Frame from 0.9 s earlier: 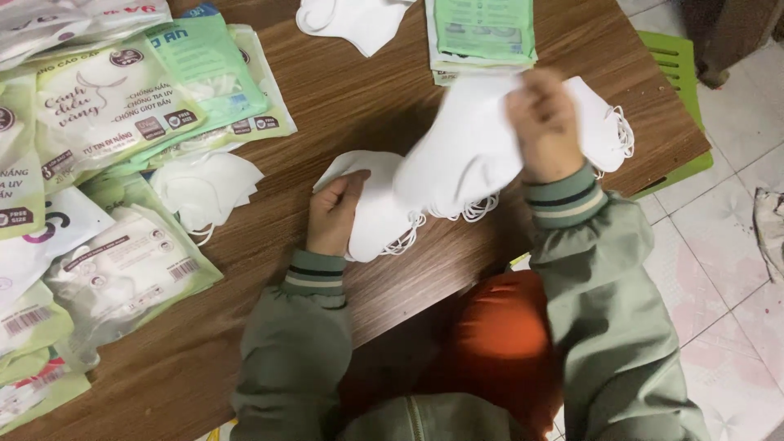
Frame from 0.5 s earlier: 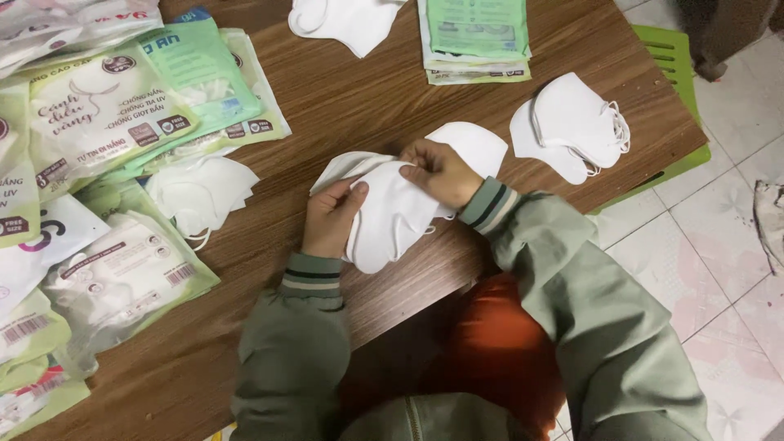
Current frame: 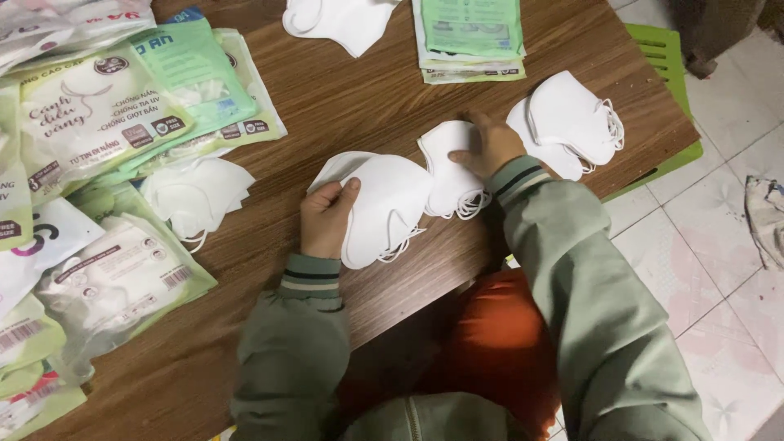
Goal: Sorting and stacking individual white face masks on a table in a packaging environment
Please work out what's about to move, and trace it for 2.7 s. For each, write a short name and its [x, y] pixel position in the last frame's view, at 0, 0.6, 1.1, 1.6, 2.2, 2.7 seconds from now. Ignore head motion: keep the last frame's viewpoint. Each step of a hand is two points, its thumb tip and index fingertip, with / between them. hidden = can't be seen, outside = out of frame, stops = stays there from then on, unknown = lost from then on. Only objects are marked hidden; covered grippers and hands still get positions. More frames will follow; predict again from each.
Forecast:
white folded face mask: [450, 167] [450, 167] [449, 176] [447, 122] [381, 211] [382, 211]
left hand: [355, 182]/[356, 189] [347, 184]/[349, 194] [349, 184]/[352, 195] [352, 182]/[351, 206] [354, 183]/[360, 189] [356, 186]/[358, 190]
right hand: [449, 155]/[468, 114] [460, 148]/[474, 128] [450, 154]/[463, 130] [492, 90]/[506, 95] [393, 174]/[396, 166] [447, 164]/[459, 124]

